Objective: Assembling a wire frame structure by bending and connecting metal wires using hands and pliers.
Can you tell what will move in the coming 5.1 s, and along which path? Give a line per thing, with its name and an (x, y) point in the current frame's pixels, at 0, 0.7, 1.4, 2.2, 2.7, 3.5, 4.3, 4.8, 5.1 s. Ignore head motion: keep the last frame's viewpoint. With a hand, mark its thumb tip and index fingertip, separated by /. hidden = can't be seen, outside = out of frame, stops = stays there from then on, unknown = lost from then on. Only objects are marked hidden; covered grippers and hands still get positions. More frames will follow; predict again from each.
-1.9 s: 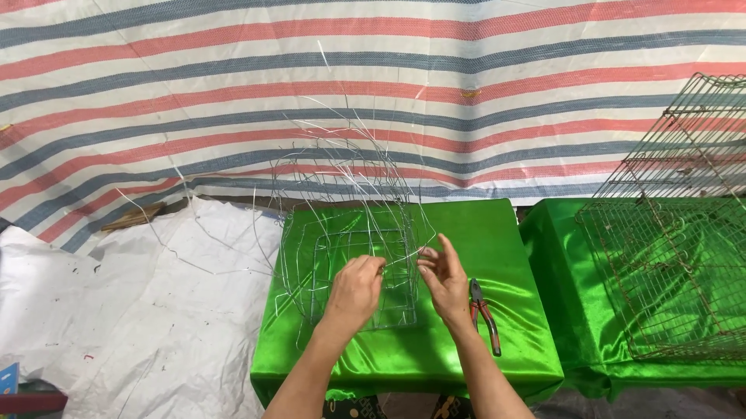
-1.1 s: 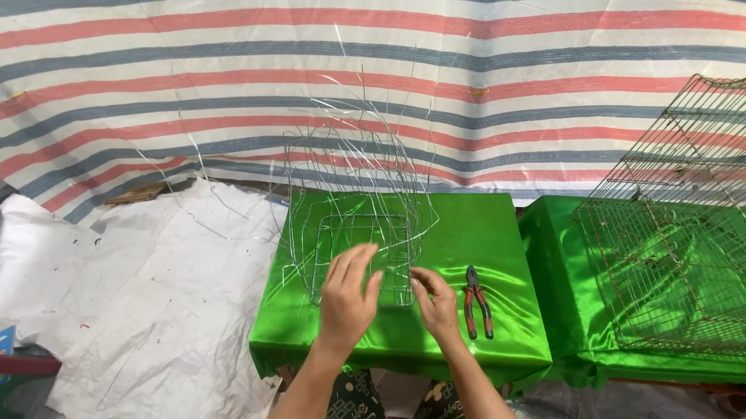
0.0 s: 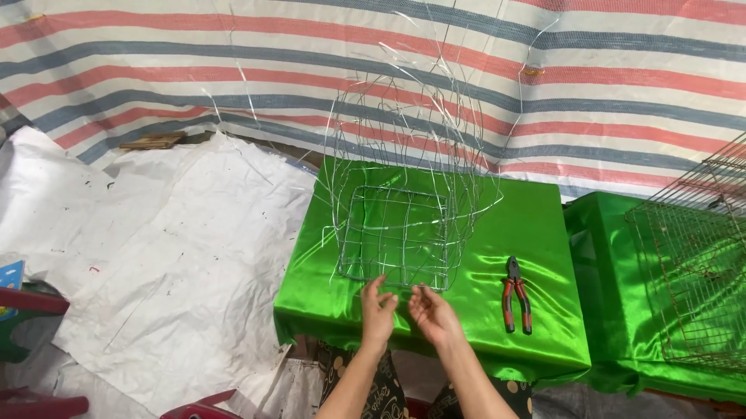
silver wire cage frame: (404, 192) (406, 183) (413, 190) (414, 201) stops
left hand: (395, 298)/(385, 275) (413, 303)/(406, 274) (400, 297)/(407, 286) (405, 291)/(411, 293) (409, 297)/(411, 299) (419, 304)/(414, 298) (429, 288)/(433, 273) (431, 292)/(435, 282) (434, 292)/(435, 284)
right hand: (425, 289)/(419, 286) (425, 279)/(424, 279) (439, 291)/(438, 294) (438, 295)/(433, 297) (410, 287)/(419, 294) (432, 302)/(431, 295) (446, 290)/(443, 278) (433, 283)/(433, 270) (429, 282)/(430, 264)

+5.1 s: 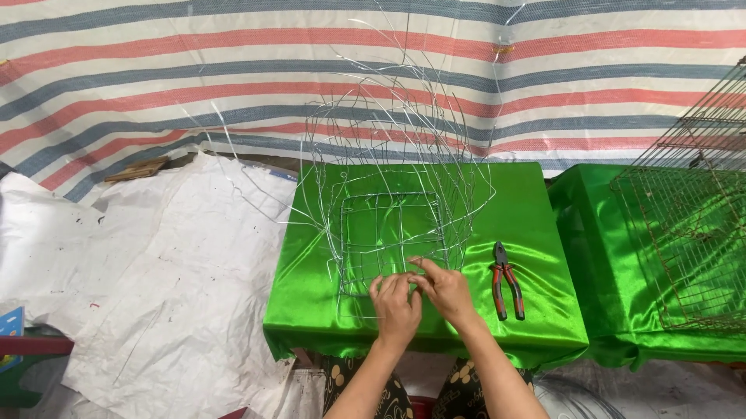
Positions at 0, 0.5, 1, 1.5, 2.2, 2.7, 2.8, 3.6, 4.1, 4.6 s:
silver wire cage frame: (390, 198) (390, 197) (385, 197) (389, 195) (385, 176) stops
left hand: (417, 288)/(416, 279) (414, 282)/(414, 283) (417, 296)/(411, 269) (404, 313)/(382, 283) (395, 299)/(391, 276) (408, 293)/(411, 280) (403, 286)/(407, 283) (407, 276)/(404, 274) (409, 280)/(404, 280) (405, 281)/(407, 281)
right hand: (412, 278)/(411, 259) (407, 275)/(411, 276) (410, 269)/(416, 269) (433, 299)/(441, 287) (427, 275)/(438, 264) (437, 267)/(452, 261) (437, 268)/(451, 261) (411, 276)/(400, 278) (419, 272)/(404, 265) (411, 276)/(403, 269)

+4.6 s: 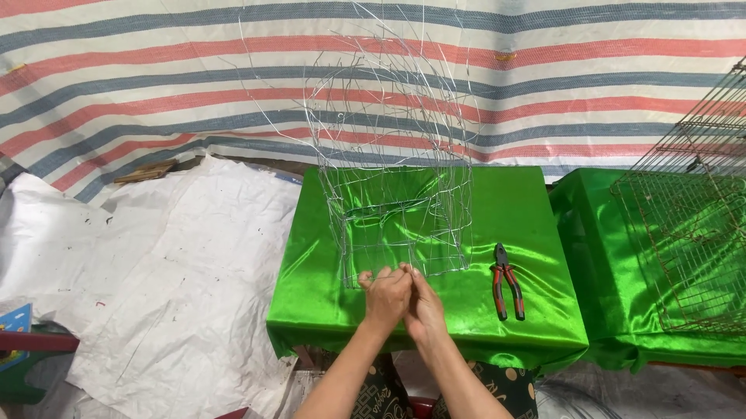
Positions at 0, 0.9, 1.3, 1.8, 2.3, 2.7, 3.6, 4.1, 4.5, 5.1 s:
silver wire cage frame: (393, 176) (392, 177) (391, 177) (392, 177) (396, 190) (397, 201) (396, 202) (398, 203) (392, 185) (395, 203)
red and black pliers: (504, 277) (504, 277) (504, 274) (510, 282) (433, 328) (435, 321) (449, 352) (438, 337) (517, 297) (510, 294)
left hand: (408, 279)/(410, 280) (417, 277)/(416, 282) (420, 278)/(417, 271) (420, 280)/(418, 275) (416, 295)/(412, 303) (426, 313)/(415, 317) (422, 302)/(421, 292) (421, 305)/(420, 298) (422, 287)/(418, 281) (423, 301)/(420, 292)
right hand: (414, 274)/(406, 267) (418, 285)/(415, 278) (491, 284)/(507, 275) (514, 291)/(511, 292) (431, 355)/(415, 337) (434, 343)/(436, 334) (444, 378)/(443, 370) (433, 362)/(424, 348) (508, 320)/(514, 314) (447, 306)/(449, 290)

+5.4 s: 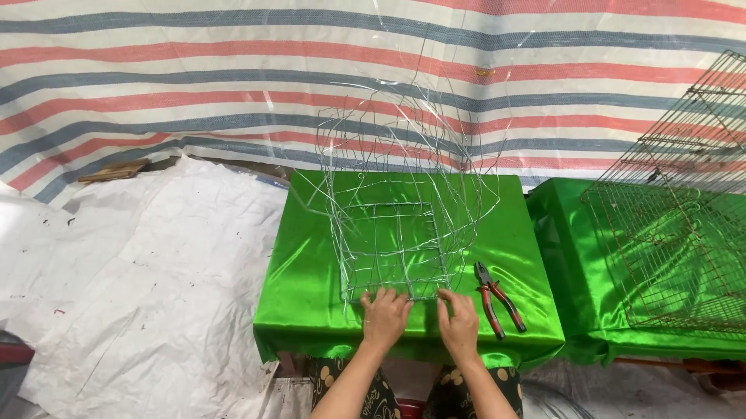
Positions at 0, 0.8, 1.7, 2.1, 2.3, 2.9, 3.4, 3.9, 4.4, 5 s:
silver wire cage frame: (393, 207) (391, 207) (403, 212) (419, 205) (423, 203) (414, 206) (405, 212) (408, 207) (404, 206) (401, 198)
left hand: (413, 303)/(408, 296) (415, 323)/(407, 299) (442, 252)/(449, 216) (450, 257)/(446, 208) (458, 242)/(412, 189) (460, 227)/(439, 197) (430, 204)/(442, 192) (438, 217)/(444, 191) (433, 217)/(428, 178) (453, 309)/(471, 303)
right hand: (439, 301)/(437, 290) (440, 304)/(439, 299) (440, 308)/(437, 302) (462, 290)/(459, 281) (463, 262)/(463, 247) (454, 220)/(449, 214) (453, 219)/(444, 214) (446, 247)/(440, 238) (432, 249)/(430, 249) (426, 244)/(434, 245)

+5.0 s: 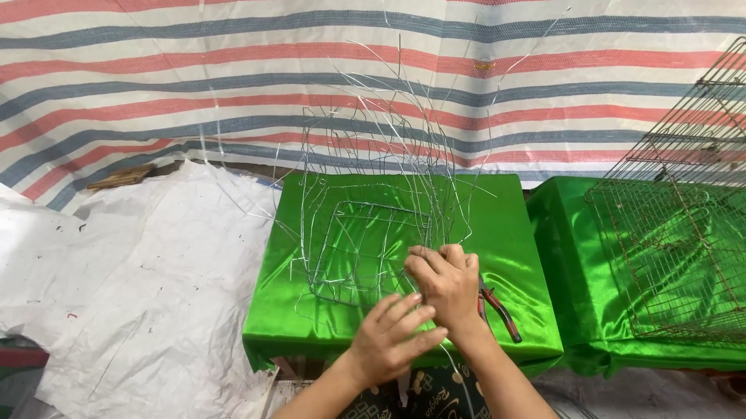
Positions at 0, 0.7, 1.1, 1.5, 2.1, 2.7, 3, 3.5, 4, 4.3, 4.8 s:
left hand: (426, 331)/(443, 328) (377, 290)/(386, 265) (395, 280)/(399, 268) (397, 280)/(395, 269) (401, 276)/(398, 279) (388, 322)/(361, 292) (383, 317)/(364, 297) (390, 300)/(396, 311) (401, 299)/(402, 299) (393, 314)/(390, 297) (389, 307)/(390, 304)
right hand: (402, 261)/(410, 261) (410, 273)/(407, 252) (418, 291)/(422, 273) (402, 288)/(402, 272) (401, 273)/(399, 278) (412, 318)/(409, 303) (404, 311)/(404, 291) (409, 293)/(413, 304) (414, 292)/(415, 301) (407, 308)/(409, 290) (404, 301)/(403, 288)

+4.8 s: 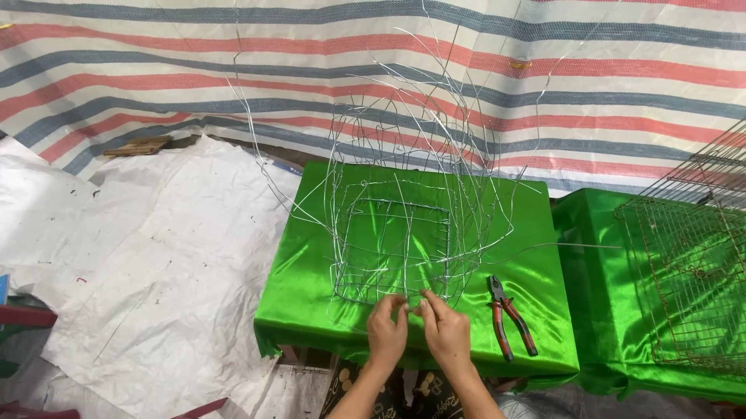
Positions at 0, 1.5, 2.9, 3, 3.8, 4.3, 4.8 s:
silver wire cage frame: (399, 207) (405, 208) (406, 196) (407, 196) (411, 189) (411, 203) (407, 229)
left hand: (404, 307)/(406, 303) (419, 298)/(415, 303) (397, 318)/(394, 297) (400, 318)/(396, 296) (409, 294)/(410, 281) (411, 309)/(412, 295) (419, 331)/(420, 327)
right hand: (422, 303)/(422, 289) (411, 295)/(414, 296) (419, 298)/(425, 313) (417, 300)/(428, 311) (414, 295)/(425, 307) (435, 335)/(433, 322) (429, 326)/(437, 301)

